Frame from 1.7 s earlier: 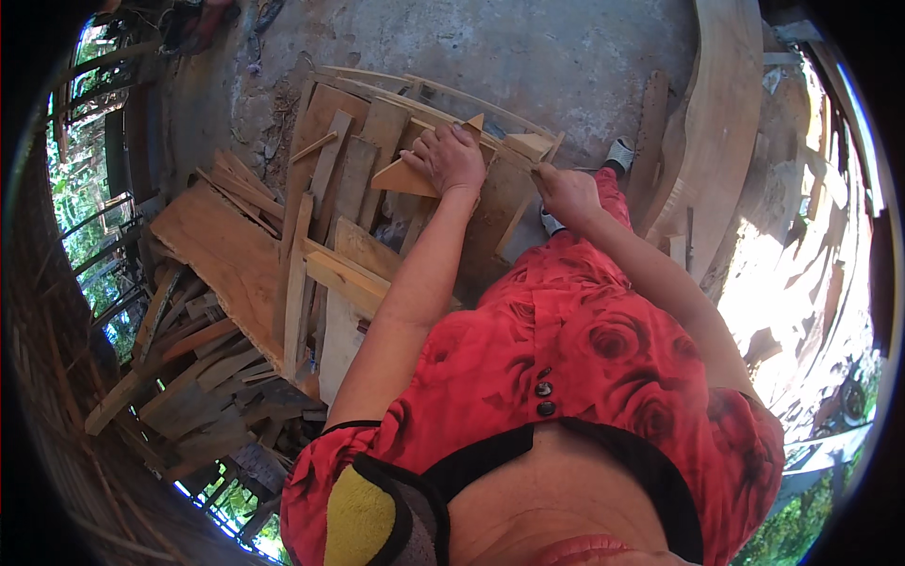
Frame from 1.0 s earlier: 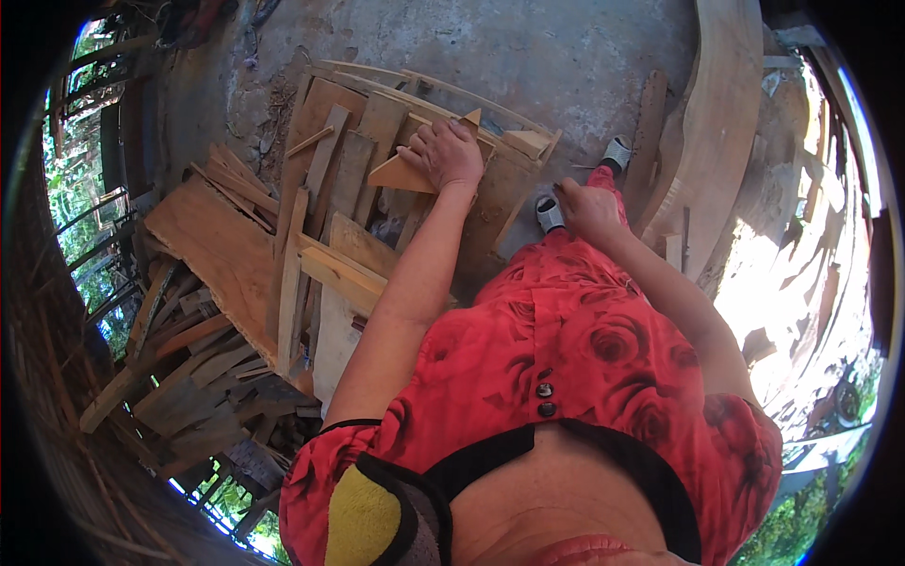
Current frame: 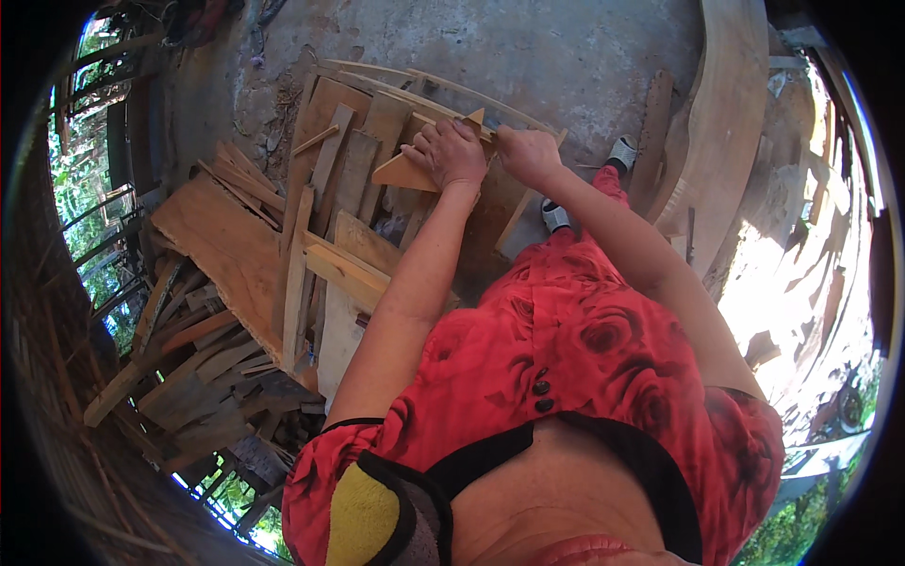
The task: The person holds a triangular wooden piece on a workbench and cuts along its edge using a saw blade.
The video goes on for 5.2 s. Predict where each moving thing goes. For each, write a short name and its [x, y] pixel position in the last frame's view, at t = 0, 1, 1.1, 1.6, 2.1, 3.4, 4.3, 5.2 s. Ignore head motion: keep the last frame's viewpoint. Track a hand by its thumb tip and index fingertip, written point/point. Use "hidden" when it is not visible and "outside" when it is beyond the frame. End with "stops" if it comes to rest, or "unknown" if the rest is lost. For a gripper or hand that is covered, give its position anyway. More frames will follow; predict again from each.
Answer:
hacksaw blade: [455, 116] [524, 163] [520, 158] [454, 108] [454, 50] [467, 75] [471, 124] [486, 75]
triangular wooden piece: [421, 161] [418, 167] [417, 165] [417, 168] [416, 166] [416, 180] [416, 180] [421, 164]
left hand: [457, 123]/[445, 129] [452, 127]/[441, 132] [453, 126]/[441, 131] [453, 122]/[441, 127] [457, 123]/[448, 128] [449, 91]/[462, 92] [500, 121]/[507, 133] [462, 113]/[450, 113]
right hand: [500, 145]/[508, 142] [558, 193]/[564, 191] [551, 187]/[559, 185] [496, 132]/[504, 128] [476, 106]/[483, 114] [534, 146]/[538, 165] [525, 171]/[526, 191] [534, 134]/[542, 138]

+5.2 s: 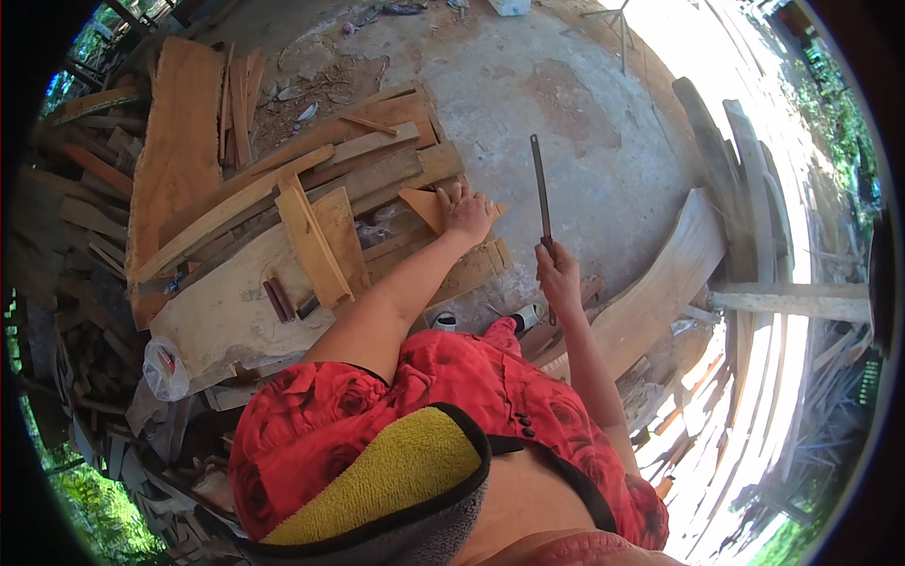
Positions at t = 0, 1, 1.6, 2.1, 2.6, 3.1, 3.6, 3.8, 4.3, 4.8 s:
hacksaw blade: [543, 195] [497, 206] [494, 207] [508, 245] [513, 257] [497, 215] [489, 189] [499, 225] [488, 189] [495, 202]
right hand: [540, 247]/[537, 253] [507, 243]/[513, 250] [505, 245]/[511, 252] [517, 285]/[524, 291] [521, 295]/[528, 300] [509, 257]/[517, 266] [502, 233]/[509, 241] [510, 268]/[518, 275] [500, 230]/[508, 239] [506, 242]/[514, 251]

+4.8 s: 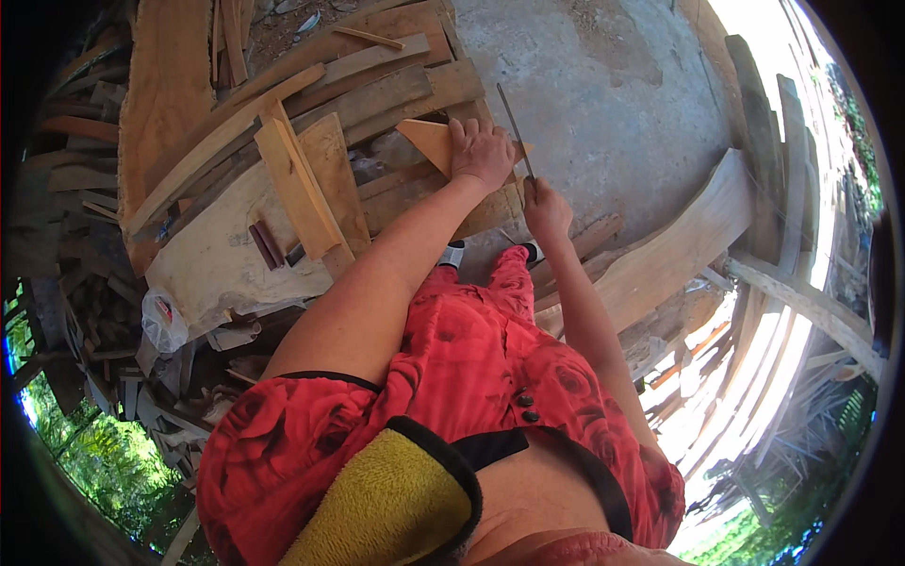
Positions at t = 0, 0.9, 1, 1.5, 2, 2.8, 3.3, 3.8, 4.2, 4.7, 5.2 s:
hacksaw blade: [516, 133] [533, 197] [534, 201] [524, 162] [540, 196] [516, 139] [534, 196] [516, 147] [516, 131] [525, 169] [533, 193]
right hand: [527, 182]/[534, 192] [535, 235]/[541, 243] [536, 242]/[543, 249] [533, 216]/[540, 223] [544, 236]/[549, 243] [525, 188]/[533, 197] [538, 240]/[545, 247] [527, 201]/[536, 209] [526, 183]/[533, 191] [531, 217]/[538, 223] [536, 239]/[544, 247]

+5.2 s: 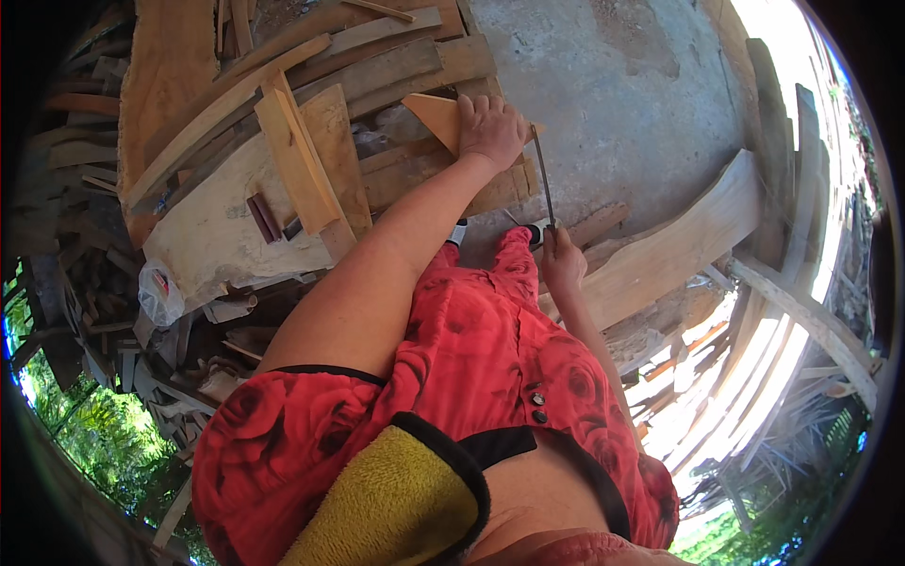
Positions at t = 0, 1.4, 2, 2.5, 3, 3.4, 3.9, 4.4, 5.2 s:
hacksaw blade: [546, 178] [538, 145] [542, 158] [545, 182] [537, 146] [533, 106] [549, 178] [545, 176] [533, 112]
right hand: [545, 225]/[553, 234] [542, 198]/[549, 207] [545, 209]/[551, 215] [548, 229]/[556, 237] [543, 197]/[550, 204] [539, 159]/[546, 167] [546, 228]/[551, 233] [546, 229]/[552, 232] [537, 166]/[543, 173]

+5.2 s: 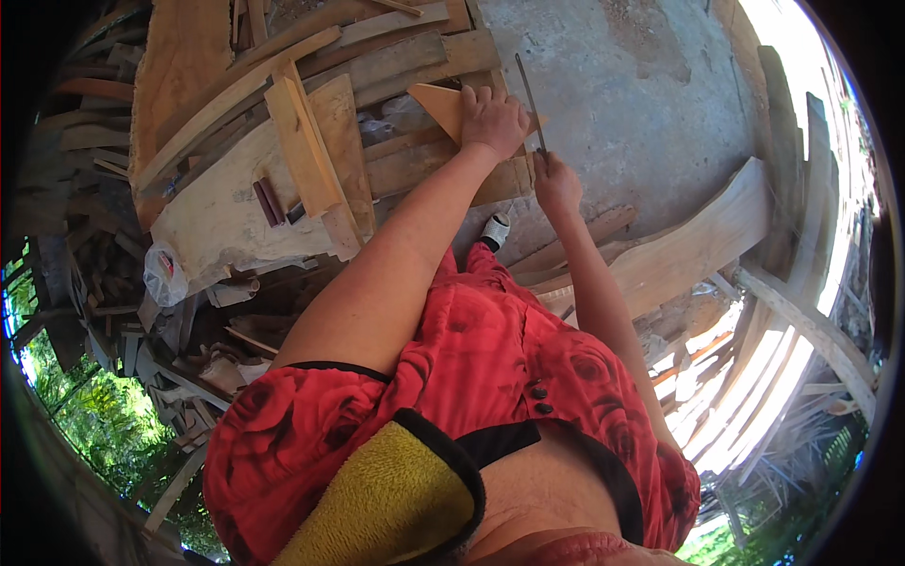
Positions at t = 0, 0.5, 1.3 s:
hacksaw blade: [532, 105] [534, 100] [606, 208]
right hand: [536, 158]/[542, 166] [538, 156]/[545, 166] [599, 251]/[601, 260]

